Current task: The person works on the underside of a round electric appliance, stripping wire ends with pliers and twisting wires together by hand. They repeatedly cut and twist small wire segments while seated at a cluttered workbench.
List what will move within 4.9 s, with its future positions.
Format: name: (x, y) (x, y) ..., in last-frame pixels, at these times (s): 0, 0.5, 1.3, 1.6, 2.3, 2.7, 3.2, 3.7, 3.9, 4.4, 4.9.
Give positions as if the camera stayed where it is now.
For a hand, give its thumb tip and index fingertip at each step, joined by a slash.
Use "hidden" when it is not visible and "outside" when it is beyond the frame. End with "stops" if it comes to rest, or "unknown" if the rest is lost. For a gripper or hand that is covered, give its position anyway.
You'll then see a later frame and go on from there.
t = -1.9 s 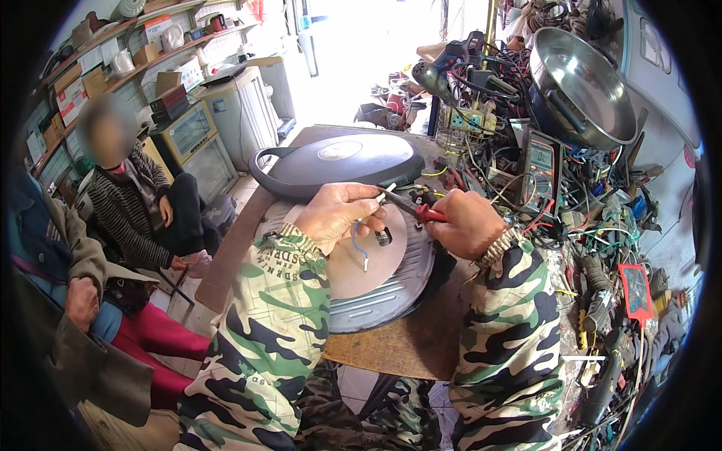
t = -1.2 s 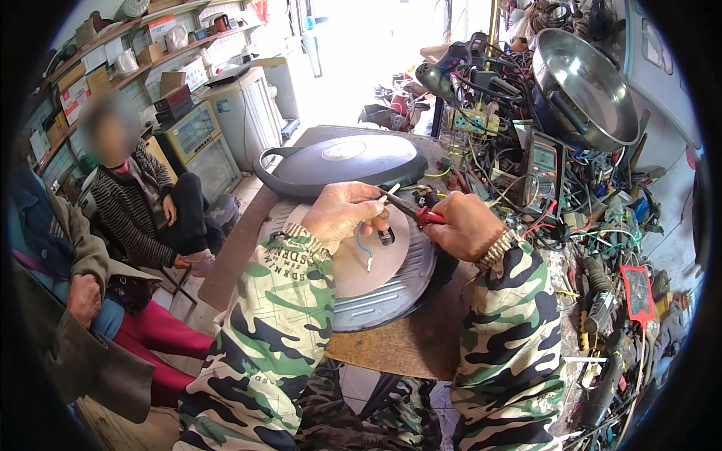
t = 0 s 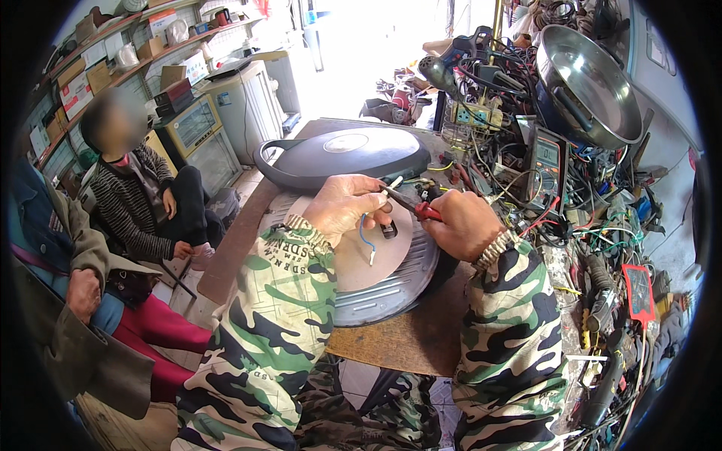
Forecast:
red-handled needle-nose pliers: (419, 209) (419, 208) (472, 202) (480, 210) hidden hidden hidden hidden hidden hidden hidden
short blue wire with white sleeve: (363, 218) (364, 217) (364, 217) (365, 221) (352, 226) (381, 225) (369, 222) (366, 224) (365, 229) (352, 216) (350, 222)
left hand: (385, 195)/(387, 192) (383, 195)/(384, 190) (382, 195)/(385, 195) (387, 198)/(387, 202) (374, 197)/(377, 203) (396, 189)/(383, 210) (390, 182)/(384, 206) (386, 192)/(377, 217) (384, 198)/(374, 222) (388, 174)/(379, 199) (382, 184)/(372, 208)
right hand: (427, 224)/(437, 223) (426, 223)/(437, 221) (479, 213)/(482, 211) (489, 218)/(495, 216) (387, 194)/(381, 187) (390, 192)/(384, 184) (392, 182)/(387, 179) stops

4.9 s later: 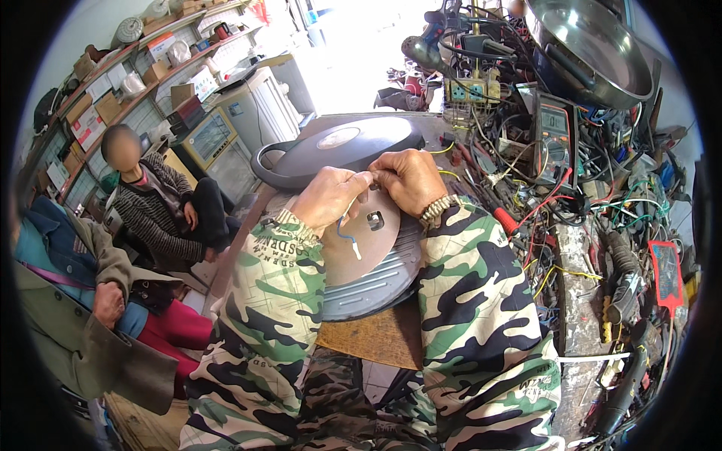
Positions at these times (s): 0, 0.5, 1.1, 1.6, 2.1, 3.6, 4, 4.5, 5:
short blue wire with white sleeve: (343, 214) (347, 211) (337, 213) (343, 213) (332, 217) (371, 230) (366, 223) (369, 216) (376, 217)
left hand: (370, 174)/(363, 198) (359, 175)/(359, 203) (360, 185)/(356, 207) (360, 192)/(362, 206) (346, 194)/(351, 208) (378, 215)/(358, 237) (375, 208)/(358, 231) (372, 216)/(361, 235) (377, 215)/(363, 235)
right hand: (377, 172)/(374, 169) (374, 172)/(371, 169) (376, 173)/(371, 170) (381, 171)/(376, 167) (370, 184)/(364, 168) (395, 201)/(394, 196) (401, 194)/(392, 178) (401, 189)/(393, 176) (406, 190)/(403, 180)

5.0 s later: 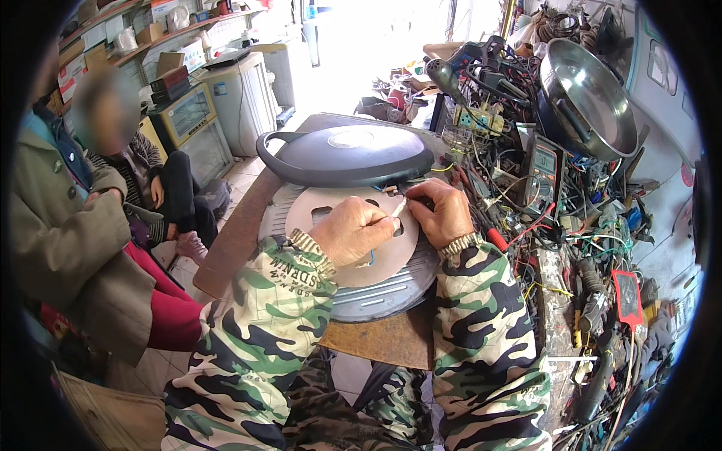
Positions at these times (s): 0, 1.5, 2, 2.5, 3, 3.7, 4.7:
red-handled needle-nose pliers: hidden (463, 231) (461, 241) (449, 239) (460, 227) (441, 193) (436, 189)
short blue wire with white sleeve: (384, 225) (378, 223) (383, 224) (383, 195) (380, 188) (380, 192) (383, 196)
left hand: (392, 224)/(371, 242) (389, 216)/(364, 239) (388, 201)/(361, 230) (386, 200)/(382, 194) (383, 192)/(382, 185) (387, 196)/(386, 188) (388, 201)/(386, 191)
right hand: (413, 203)/(410, 193) (455, 242)/(467, 238) (452, 251)/(465, 239) (457, 241)/(460, 233) (458, 234)/(463, 233) (465, 202)/(470, 196) (460, 201)/(463, 181)

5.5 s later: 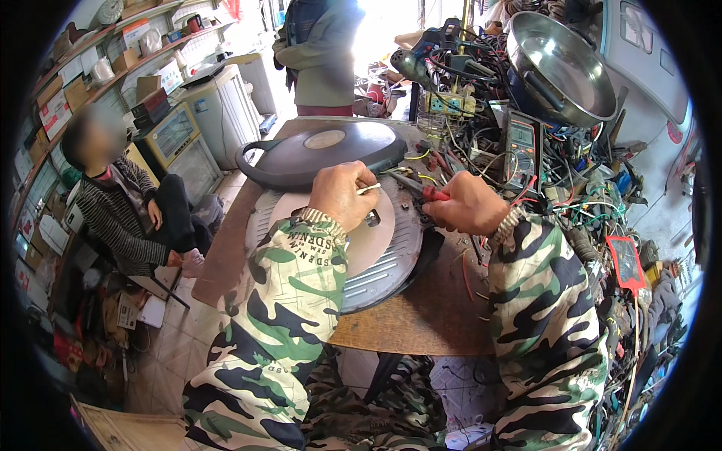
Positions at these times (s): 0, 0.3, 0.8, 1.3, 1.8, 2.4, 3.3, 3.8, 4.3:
red-handled needle-nose pliers: (426, 192) (420, 195) (421, 190) (419, 184) (413, 185) (421, 180) (421, 192) (443, 193) (426, 184)
short blue wire with white sleeve: (363, 191) (363, 188) (362, 185) (359, 187) (355, 188) (336, 195) (345, 208) (337, 211) (332, 201)
left hand: (372, 191)/(368, 183) (370, 189)/(365, 181) (369, 187)/(368, 185) (368, 189)/(368, 187) (362, 192)/(362, 187) (328, 192)/(330, 199) (338, 212)/(328, 222) (330, 215)/(320, 227) (329, 202)/(326, 215)
right hand: (429, 209)/(439, 216) (419, 208)/(432, 225) (425, 208)/(436, 213) (420, 199)/(434, 194) (418, 192)/(420, 175) (426, 177)/(425, 168) (429, 192)/(431, 188) (440, 199)/(444, 191) (440, 194)/(439, 184)

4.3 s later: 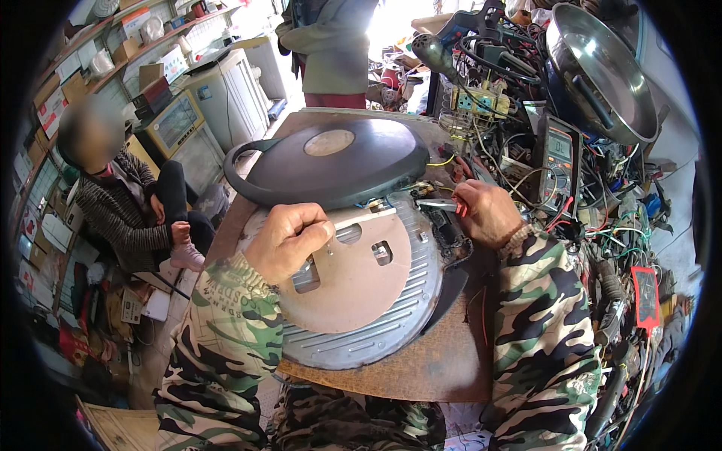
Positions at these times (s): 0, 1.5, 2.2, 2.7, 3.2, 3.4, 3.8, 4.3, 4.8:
red-handled needle-nose pliers: (457, 205) (481, 236) (481, 236) (481, 236) hidden hidden hidden hidden hidden
short blue wire with white sleeve: (341, 224) (344, 212) (348, 218) (356, 219) (351, 218) (350, 217) (347, 214) (351, 229) (353, 225)
left hand: (336, 227)/(333, 241) (333, 215)/(335, 222) (340, 221)/(339, 231) (342, 222)/(339, 232) (338, 220)/(337, 231) (337, 219)/(338, 228) (333, 217)/(336, 226) (344, 234)/(342, 239) (342, 230)/(343, 231)
right hand: (470, 213)/(470, 201) (384, 219)/(381, 210) (381, 223)/(384, 218) (391, 224)/(393, 214) (395, 222)/(396, 215) (394, 221)/(397, 214) (392, 223)/(384, 211) (426, 199)/(420, 188) (416, 218)/(409, 205)

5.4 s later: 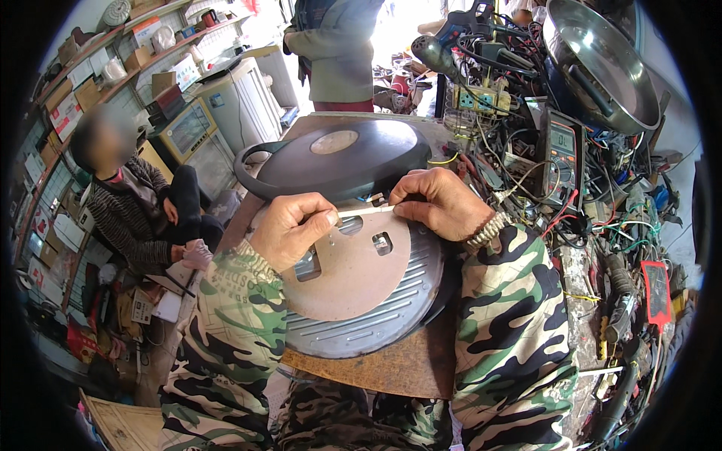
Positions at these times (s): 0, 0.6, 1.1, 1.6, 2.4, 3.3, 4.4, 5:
short blue wire with white sleeve: (346, 213) (350, 214) (339, 218) (346, 215) (344, 213) (350, 207) (356, 206) (363, 202)
left hand: (335, 218)/(334, 223) (360, 219)/(356, 209) (357, 220)/(353, 209) (361, 222)/(357, 210) (354, 216)/(352, 210) (367, 221)/(369, 196) (349, 208)/(343, 209) (355, 205)/(351, 207)
right hand: (400, 212)/(395, 206) (393, 212)/(390, 205) (388, 210)/(388, 207) (386, 213)/(388, 209) (389, 215)/(382, 207) (393, 208)/(387, 201) (383, 205)/(382, 200) (478, 161)/(479, 159)

